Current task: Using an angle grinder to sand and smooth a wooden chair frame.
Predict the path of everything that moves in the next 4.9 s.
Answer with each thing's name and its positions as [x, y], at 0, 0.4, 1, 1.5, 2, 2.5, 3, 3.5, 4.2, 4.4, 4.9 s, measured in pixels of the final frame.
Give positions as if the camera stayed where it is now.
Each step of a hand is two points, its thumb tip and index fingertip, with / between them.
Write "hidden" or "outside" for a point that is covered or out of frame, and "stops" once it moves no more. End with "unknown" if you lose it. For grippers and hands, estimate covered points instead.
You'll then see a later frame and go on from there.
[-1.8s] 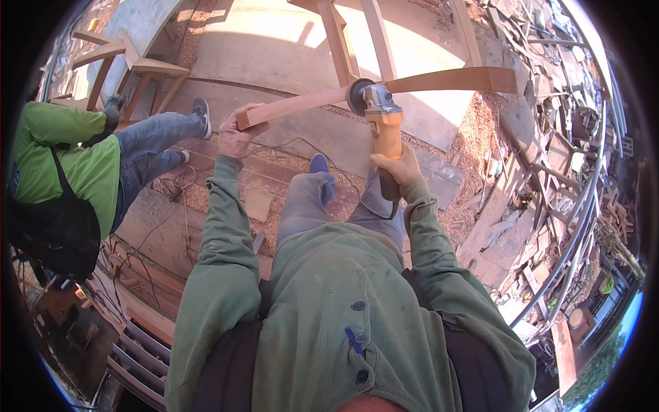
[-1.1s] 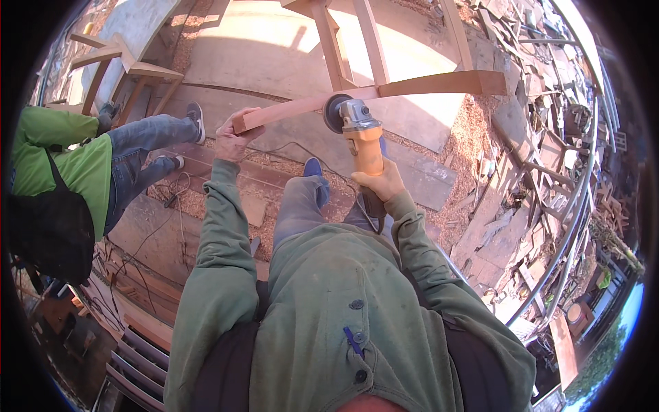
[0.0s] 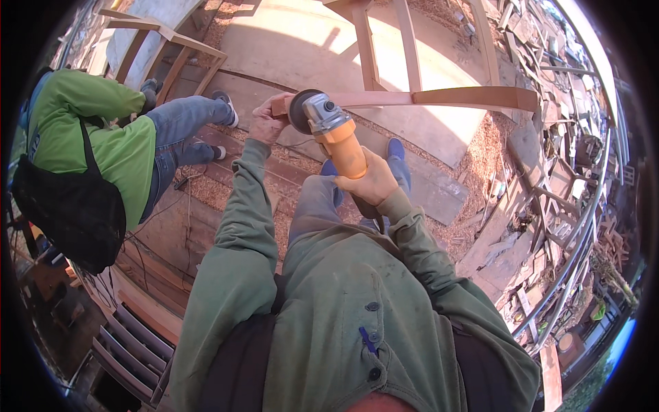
orange angle grinder: [339, 139] [374, 128] [405, 128] [385, 131] [361, 139] [410, 137] [496, 197] [559, 188] [556, 177] [555, 191] [559, 170]
wooden chair frame: [412, 57] [411, 57] [406, 59] [410, 59] [410, 58] [408, 47] [417, 39] stops
left hand: [296, 115]/[292, 96] [299, 112]/[294, 92] [288, 116]/[284, 97] [290, 116]/[286, 97] [292, 114]/[287, 93] [292, 112]/[287, 92] [301, 99]/[301, 83] [299, 106]/[297, 97] unknown
right hand: [338, 176]/[346, 156] [364, 166]/[370, 150] [389, 152]/[394, 147] [369, 159]/[375, 150] [352, 172]/[360, 153] [395, 162]/[398, 157] [474, 223]/[477, 218] [543, 221]/[539, 212] [552, 219]/[543, 203] [548, 235]/[540, 216] [556, 214]/[545, 199]

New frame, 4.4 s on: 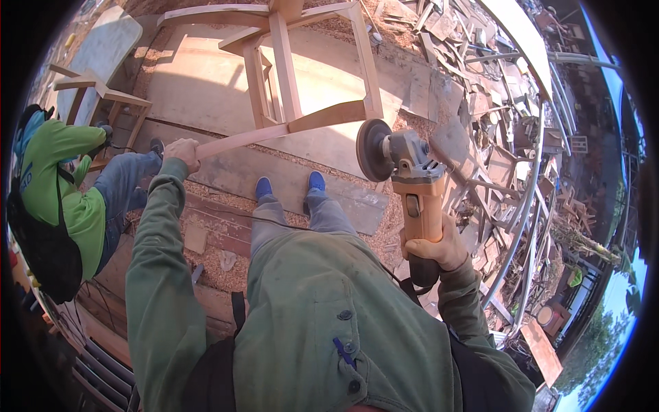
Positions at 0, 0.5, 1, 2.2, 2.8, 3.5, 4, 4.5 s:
orange angle grinder: [419, 196] [420, 172] [393, 190] [403, 174] [407, 198] [402, 189] [409, 217] [414, 191]
right hand: [410, 245]/[408, 224] [417, 221]/[411, 206] [390, 219]/[408, 188] [403, 201]/[420, 175] [401, 237]/[421, 212] [391, 232]/[418, 212] [393, 263]/[421, 246] [401, 239]/[428, 213]

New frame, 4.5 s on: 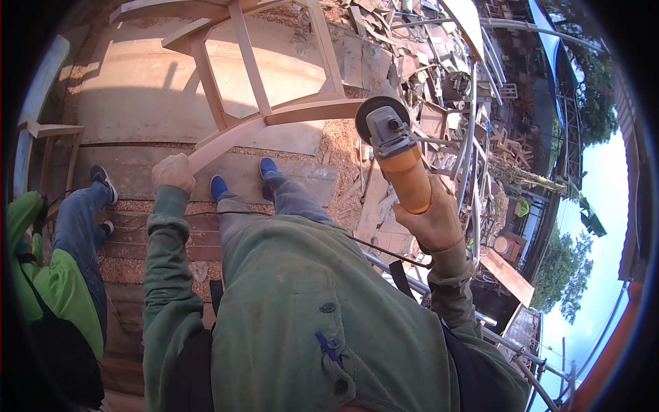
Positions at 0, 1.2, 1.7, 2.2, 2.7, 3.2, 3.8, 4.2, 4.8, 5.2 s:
orange angle grinder: [402, 165] [435, 121] [434, 107] [445, 103] [456, 104] [444, 118] [430, 91] [438, 97] [461, 93] [440, 118]
left hand: [183, 173]/[182, 168] [182, 176]/[182, 172] [188, 176]/[187, 172] [193, 177]/[191, 173] [193, 173]/[191, 170] [186, 175]/[186, 171] [187, 177]/[186, 173] [187, 176]/[186, 172] [186, 181]/[184, 175] [173, 182]/[170, 173]
right hand: [400, 206]/[415, 180] [440, 175]/[437, 157] [452, 157]/[449, 144] [461, 151]/[458, 138] [466, 147]/[463, 137] [444, 163]/[444, 154] [459, 131]/[460, 120] [462, 134]/[460, 126] [452, 135]/[446, 135] [450, 163]/[441, 141]

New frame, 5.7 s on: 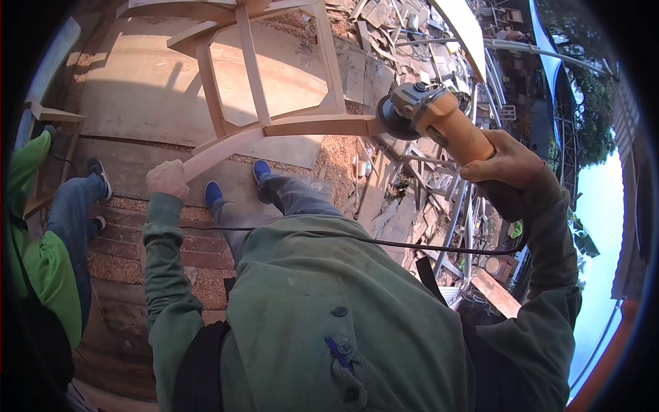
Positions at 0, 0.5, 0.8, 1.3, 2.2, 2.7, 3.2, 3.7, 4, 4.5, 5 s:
orange angle grinder: [446, 124] [436, 123] [473, 89] [472, 39] outside outside outside outside outside [380, 0] [346, 0]
right hand: [469, 172]/[463, 155] [454, 171]/[450, 155] [468, 134]/[463, 134] [456, 75]/[431, 72] outside outside [369, 9]/[358, 15] outside outside [375, 29]/[361, 27] [340, 27]/[352, 9]

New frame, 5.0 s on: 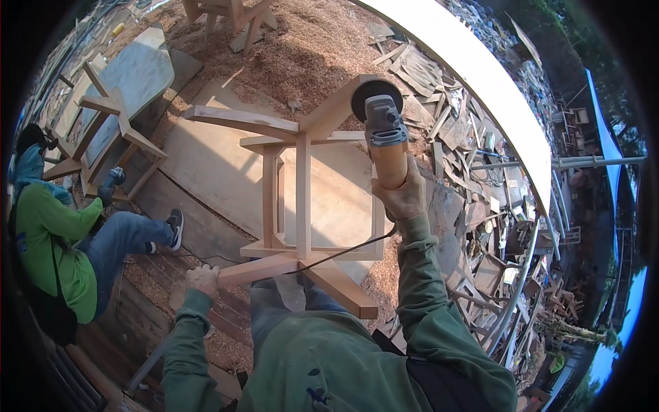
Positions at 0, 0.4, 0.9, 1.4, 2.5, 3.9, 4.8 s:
orange angle grinder: [388, 147] [388, 139] [404, 146] [410, 138] [404, 131] [423, 61] [429, 56]
wooden chair frame: [304, 196] [304, 196] [303, 197] [304, 197] [316, 196] stops
left hand: [213, 286]/[214, 274] [213, 287]/[214, 274] [212, 287]/[214, 273] [213, 284]/[214, 274] [240, 289]/[236, 274] [247, 286]/[242, 272] [244, 281]/[241, 273]
right hand: [377, 180]/[394, 157] [382, 170]/[398, 148] [394, 177]/[410, 156] [399, 170]/[416, 148] [397, 175]/[412, 159] [440, 93]/[454, 101] [430, 59]/[448, 75]

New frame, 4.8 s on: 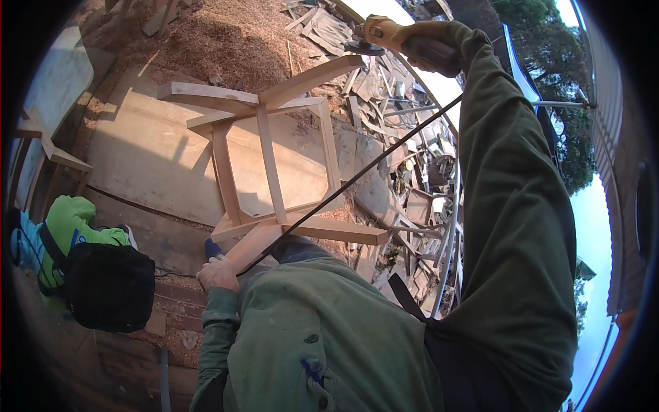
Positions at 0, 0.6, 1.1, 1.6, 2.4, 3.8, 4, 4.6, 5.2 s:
orange angle grinder: [389, 35] [413, 65] [376, 137] [313, 142] [260, 178] [378, 161] [400, 188] [396, 228] [367, 264]
wooden chair frame: [270, 165] [267, 169] [264, 169] [264, 182] [258, 192] [286, 181] [290, 176] [315, 208] [317, 213]
left hand: [225, 269]/[218, 262] [220, 276]/[211, 263] [213, 265]/[208, 258] [203, 274]/[196, 257] [209, 258]/[180, 235] [346, 197]/[336, 187] [354, 199]/[348, 189] [323, 259]/[322, 250] [323, 280]/[314, 275]
right hand: [393, 39]/[402, 50] [418, 88]/[418, 96] [384, 153]/[382, 158] [333, 154]/[324, 162] [279, 188]/[275, 196] [385, 179]/[375, 180] [403, 208]/[393, 206] [400, 243]/[388, 241] [367, 276]/[362, 275]

